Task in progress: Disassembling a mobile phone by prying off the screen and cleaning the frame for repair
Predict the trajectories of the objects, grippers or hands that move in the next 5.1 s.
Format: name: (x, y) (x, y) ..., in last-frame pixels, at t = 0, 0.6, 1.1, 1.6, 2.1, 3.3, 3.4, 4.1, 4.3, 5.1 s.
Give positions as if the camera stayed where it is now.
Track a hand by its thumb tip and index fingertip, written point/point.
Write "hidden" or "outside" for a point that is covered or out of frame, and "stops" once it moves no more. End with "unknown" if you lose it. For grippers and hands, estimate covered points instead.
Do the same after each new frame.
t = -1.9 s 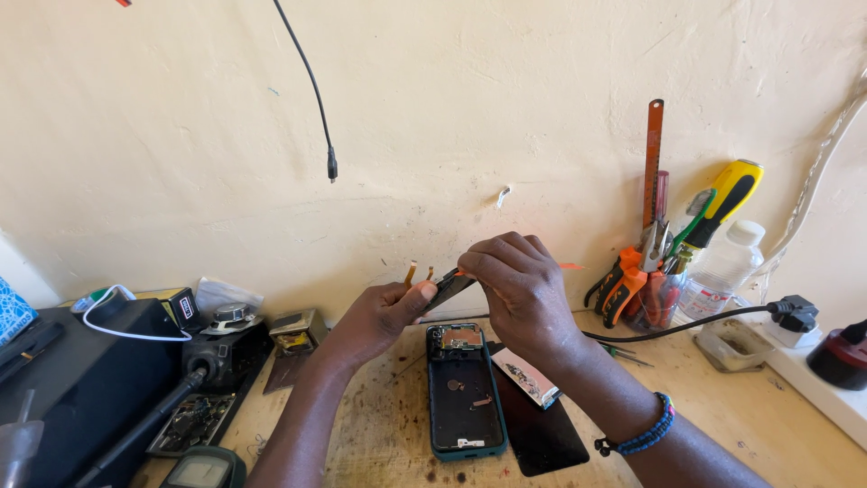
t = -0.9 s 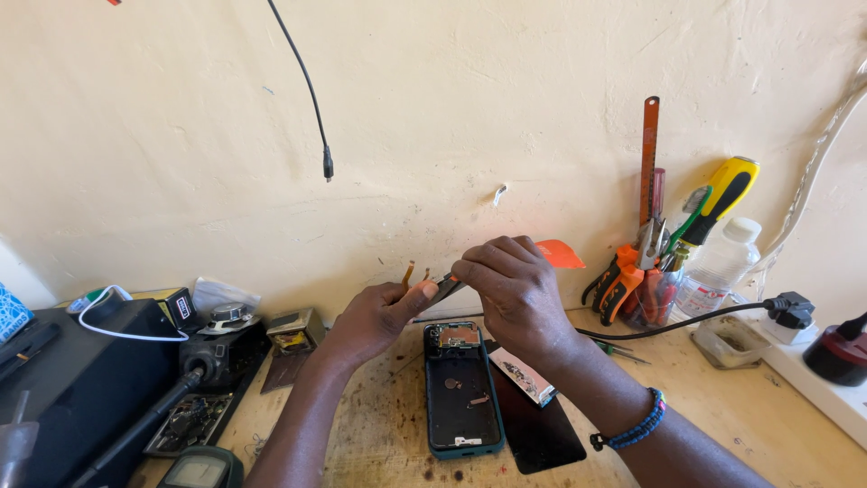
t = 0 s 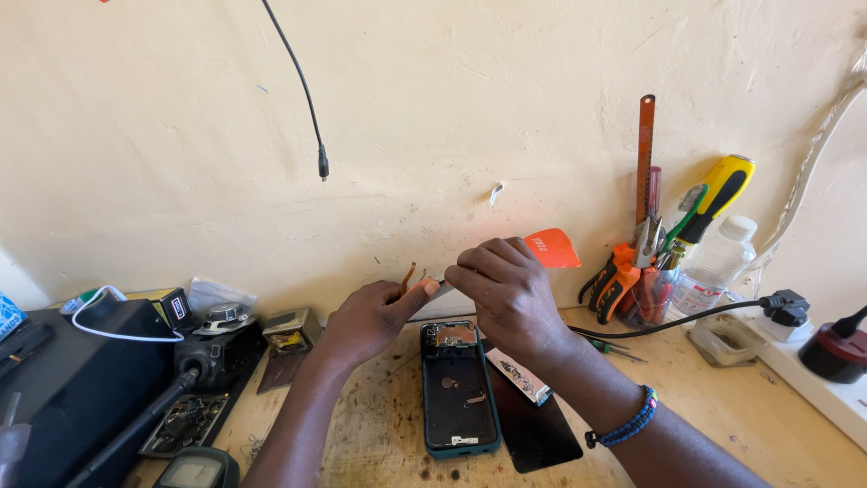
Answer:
phone display panel: (440, 289) (452, 282) (421, 265) (392, 280) (390, 298) (425, 322) (429, 324) (449, 340) (455, 343) (447, 348)
grey phone midframe: (445, 281) (450, 278) (421, 250) hidden hidden hidden hidden hidden hidden hidden
orange plastic sheet: (547, 249) (520, 259) (502, 266) (492, 332) (487, 346) hidden hidden hidden hidden (488, 334)
left hand: (435, 280)/(409, 326) (436, 292)/(428, 303) (345, 236)/(390, 243) (310, 236)/(340, 216) (321, 244)/(346, 233) (383, 254)/(399, 249) (386, 255)/(404, 250) (412, 268)/(428, 264) (425, 270)/(440, 263) (423, 269)/(438, 264)
right hand: (475, 267)/(447, 282) (478, 251)/(471, 265) (497, 242)/(489, 241) (463, 289)/(454, 279) (449, 308)/(445, 305) (449, 279)/(442, 282) (452, 278)/(445, 280) (452, 271)/(453, 277) stops

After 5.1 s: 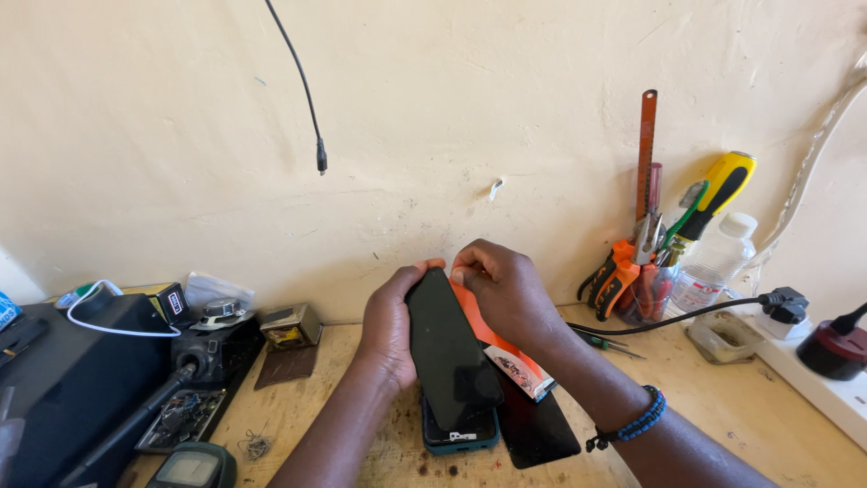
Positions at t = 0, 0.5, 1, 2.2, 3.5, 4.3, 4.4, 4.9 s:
phone display panel: (448, 346) (411, 317) (409, 313) (426, 323) (439, 309) (442, 310) (441, 310) (449, 314)
grey phone midframe: hidden hidden hidden (413, 342) (435, 322) (439, 323) (437, 322) (435, 287)
orange plastic sheet: (490, 332) (482, 343) (506, 352) (647, 363) stops
left hand: (424, 266)/(440, 261) (367, 249)/(387, 245) (332, 234)/(386, 246) (370, 241)/(391, 257) (392, 236)/(406, 256) (399, 238)/(412, 254) (399, 238)/(412, 254) (451, 302)/(437, 265)
right hand: (459, 270)/(453, 274) (442, 294)/(437, 295) (444, 296)/(440, 296) (409, 367)/(424, 286) (445, 346)/(439, 285) (457, 337)/(444, 283) (457, 338)/(444, 283) (491, 337)/(450, 286)

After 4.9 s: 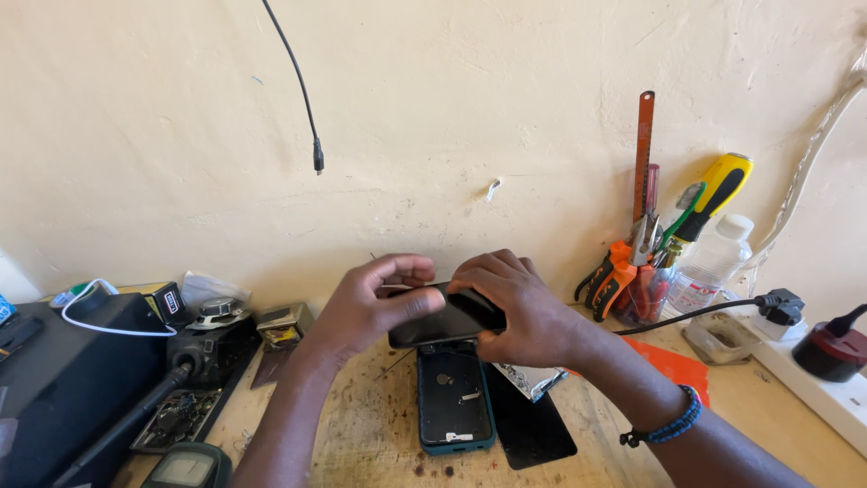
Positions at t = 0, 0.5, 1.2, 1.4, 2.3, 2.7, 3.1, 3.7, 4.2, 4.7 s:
phone display panel: (444, 316) (462, 307) (446, 254) (441, 255) (454, 277) (401, 247) (400, 249) (436, 271) (436, 270) (441, 277)
grey phone midframe: (431, 289) (448, 274) (471, 254) (462, 255) (475, 294) (422, 246) (419, 248) (457, 271) (459, 270) (465, 274)
orange plastic sheet: (657, 366) (657, 366) (612, 367) (604, 367) (528, 326) (491, 237) (497, 235) (525, 245) (504, 250) (503, 240)
left hand: (446, 304)/(433, 266) (467, 347)/(452, 270) (459, 305)/(430, 252) (461, 309)/(435, 256) (481, 351)/(486, 281) (446, 289)/(421, 235) (436, 278)/(422, 243) (466, 293)/(415, 271) (469, 297)/(414, 272) (482, 303)/(427, 261)
right hand: (486, 339)/(446, 287) (492, 334)/(461, 288) (574, 349)/(550, 309) (572, 346)/(555, 315) (487, 278)/(487, 261) (557, 229)/(552, 238) (480, 275)/(469, 266) (532, 260)/(537, 236) (508, 264)/(528, 239) (504, 276)/(503, 256)

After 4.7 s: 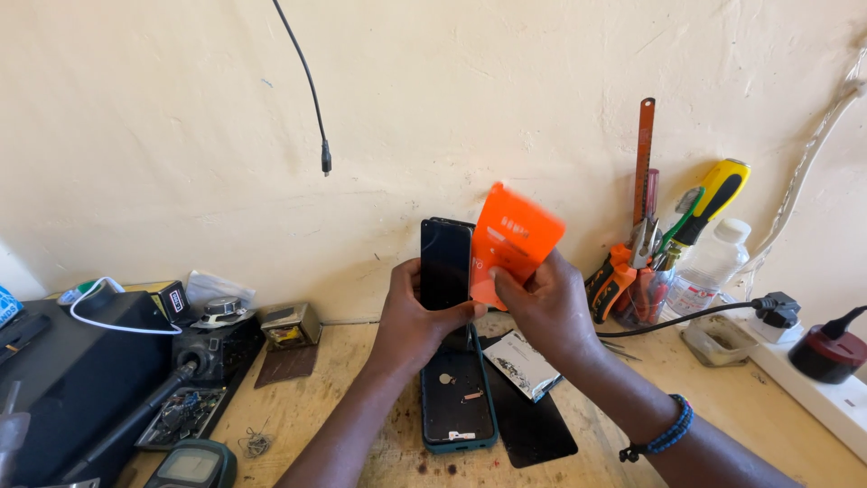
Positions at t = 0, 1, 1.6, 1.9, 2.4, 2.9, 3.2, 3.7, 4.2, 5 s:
phone display panel: (446, 278) (424, 275) (434, 282) (427, 282) (421, 281) (419, 280) (417, 279) (417, 275) stops
orange plastic sheet: (511, 241) (496, 246) (510, 236) (497, 248) (490, 255) (488, 259) (488, 258) (490, 262) (484, 264) (527, 346)
left hand: (487, 304)/(432, 262) (405, 258)/(414, 258) (395, 245)/(453, 247) (390, 242)/(431, 242) (387, 241)/(423, 240) (384, 242)/(419, 241) (378, 241)/(415, 238) (381, 239)/(424, 238) (368, 235)/(419, 234) (373, 236)/(430, 241)
right hand: (509, 277)/(507, 258) (463, 305)/(460, 275) (470, 291)/(465, 279) (461, 305)/(455, 294) (458, 314)/(451, 305) (457, 317)/(448, 308) (456, 316)/(448, 306) (458, 326)/(451, 312) (452, 321)/(440, 304) (529, 295)/(553, 271)

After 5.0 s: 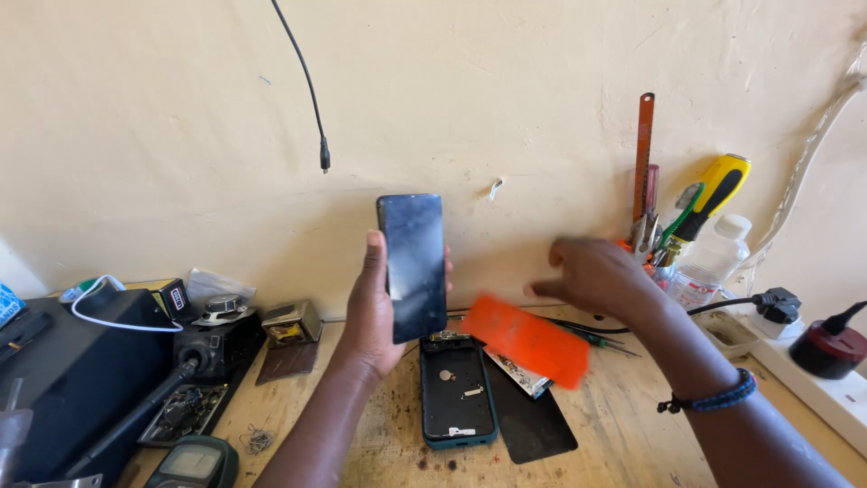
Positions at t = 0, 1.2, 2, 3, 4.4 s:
phone display panel: (413, 267) (487, 277) (498, 278) (513, 266) (528, 257)
grey phone midframe: hidden (433, 261) (428, 258) (402, 253) (379, 265)
left hand: (371, 230)/(429, 235) (429, 258)/(426, 219) (436, 269)/(417, 214) (397, 283)/(389, 209) (359, 284)/(358, 222)
right hand: (529, 290)/(553, 266) (456, 328)/(472, 260) (467, 324)/(483, 255) (483, 310)/(502, 243) (512, 295)/(515, 225)

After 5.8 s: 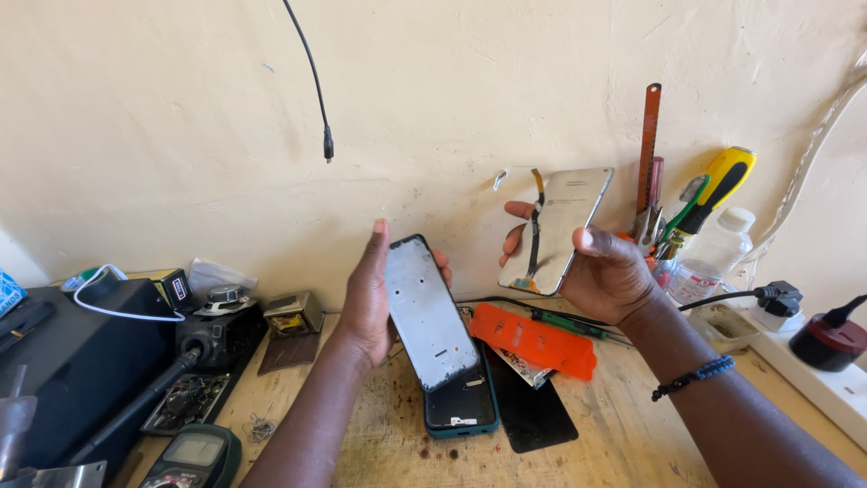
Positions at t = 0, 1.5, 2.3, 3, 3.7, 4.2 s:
phone display panel: (555, 232) (510, 262) (456, 266) (462, 273) (463, 273) (449, 275)
grey phone midframe: (429, 313) (461, 366) (464, 381) stops
left hand: (380, 222)/(438, 252) (453, 280)/(463, 291) (418, 252)/(427, 279) (428, 251)/(419, 293) (427, 253)/(425, 295) (407, 242)/(423, 265)
right hand: (579, 246)/(510, 208) (537, 274)/(479, 259) (491, 279)/(471, 264) (492, 284)/(471, 268) (493, 281)/(469, 262) (471, 286)/(449, 265)

